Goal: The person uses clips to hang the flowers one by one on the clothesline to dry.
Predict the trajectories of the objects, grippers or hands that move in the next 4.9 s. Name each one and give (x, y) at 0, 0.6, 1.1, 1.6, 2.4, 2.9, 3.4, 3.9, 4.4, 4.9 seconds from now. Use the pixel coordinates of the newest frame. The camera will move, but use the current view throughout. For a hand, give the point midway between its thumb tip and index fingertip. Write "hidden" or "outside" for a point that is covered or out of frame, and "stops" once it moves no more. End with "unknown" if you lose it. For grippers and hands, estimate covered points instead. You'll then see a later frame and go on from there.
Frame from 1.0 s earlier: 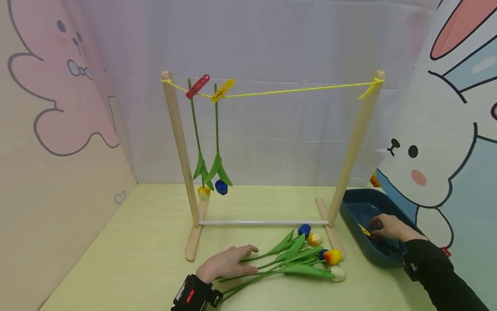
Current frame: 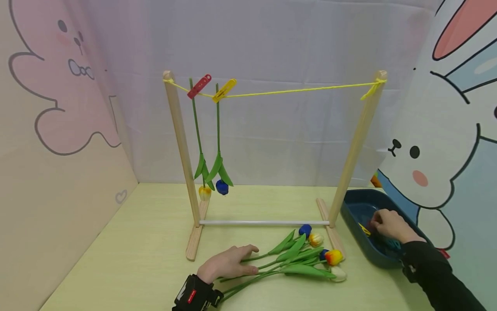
dark purple clip: (374, 224) (380, 214) (390, 208) (387, 203) (382, 194) (366, 198) stops
right hand: (373, 224) (378, 209) (391, 201) unknown

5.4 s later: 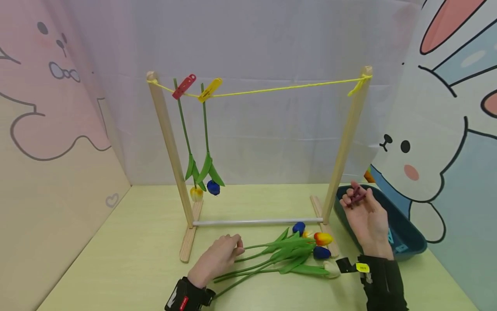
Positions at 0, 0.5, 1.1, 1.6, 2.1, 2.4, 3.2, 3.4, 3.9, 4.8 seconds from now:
orange-red tulip: (268, 245) (259, 220) (257, 208) (263, 217) (244, 210) (238, 204) (225, 208) (229, 208) (231, 198) (235, 175)
dark purple clip: (356, 196) (358, 196) (358, 196) (358, 196) (357, 196) (357, 196) (356, 197) (355, 193) (337, 179) (298, 142)
left hand: (243, 252) (236, 233) (236, 226) (233, 221) (222, 212) (214, 208) (204, 215) (207, 210) (223, 195) (234, 168)
right hand: (360, 186) (362, 187) (362, 185) (362, 186) (361, 186) (363, 188) (362, 188) (360, 184) (341, 170) (299, 133)

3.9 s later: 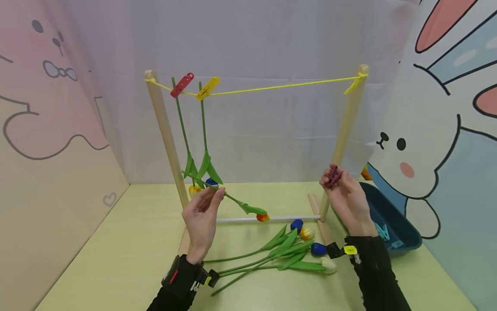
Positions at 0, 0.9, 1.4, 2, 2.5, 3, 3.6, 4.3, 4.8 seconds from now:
orange-red tulip: (229, 196) (233, 173) (235, 165) (233, 148) (233, 145) stops
dark purple clip: (334, 176) (295, 140) (281, 118) (256, 99) (249, 86) (240, 81) (231, 84) (229, 88) (230, 92)
left hand: (221, 193) (232, 166) (234, 153) (232, 135) (233, 130) (232, 126) (232, 125) (231, 125) (230, 131)
right hand: (338, 168) (296, 131) (282, 112) (258, 93) (249, 78) (245, 68) (235, 72) (231, 75) (248, 100)

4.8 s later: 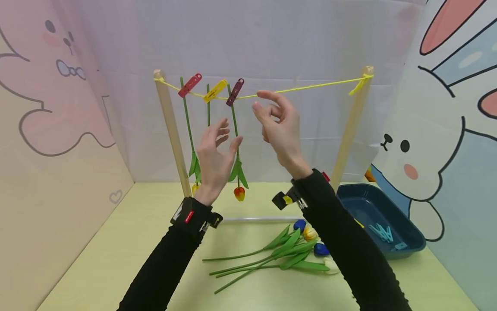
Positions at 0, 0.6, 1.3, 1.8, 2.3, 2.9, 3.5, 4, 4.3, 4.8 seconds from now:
yellow clip: (359, 223) (359, 223) (359, 223) (359, 223) (362, 225) (356, 199) (340, 206) (343, 204) stops
left hand: (236, 131) (264, 233) (259, 251) (258, 251) (258, 252) (257, 252) (258, 252) (257, 255) (254, 259) (252, 263)
right hand: (255, 100) (316, 189) (357, 215) (353, 219) (356, 222) (351, 194) (337, 192) stops

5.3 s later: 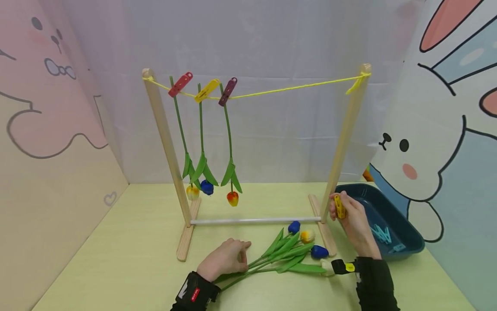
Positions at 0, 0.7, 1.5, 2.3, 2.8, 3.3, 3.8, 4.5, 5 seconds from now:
blue tulip: (254, 262) (252, 258) (244, 233) (243, 228) (242, 219) (243, 213) (247, 211) (244, 202) (235, 206)
left hand: (244, 271) (248, 261) (234, 240) (232, 233) (232, 228) (231, 222) (230, 217) (222, 206) (222, 207)

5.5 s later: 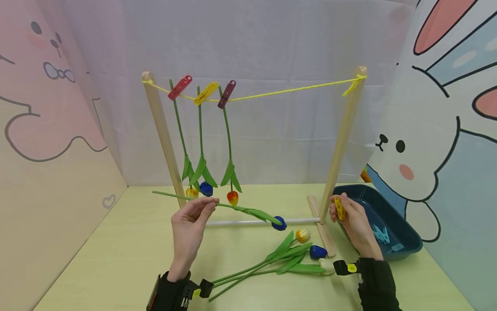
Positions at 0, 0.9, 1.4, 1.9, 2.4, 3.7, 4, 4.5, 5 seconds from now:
yellow clip: (340, 209) (335, 209) (334, 204) (333, 199) (326, 183) (299, 130) (289, 114) (273, 91) (263, 86)
blue tulip: (224, 205) (217, 207) (222, 201) (229, 186) (237, 186) (251, 155) (250, 147) (253, 139) (254, 139)
left hand: (213, 204) (209, 201) (222, 200) (232, 192) (236, 194) (249, 161) (251, 151) (254, 142) (256, 138)
right hand: (334, 197) (329, 197) (330, 192) (328, 186) (326, 177) (304, 119) (295, 102) (277, 75) (266, 70)

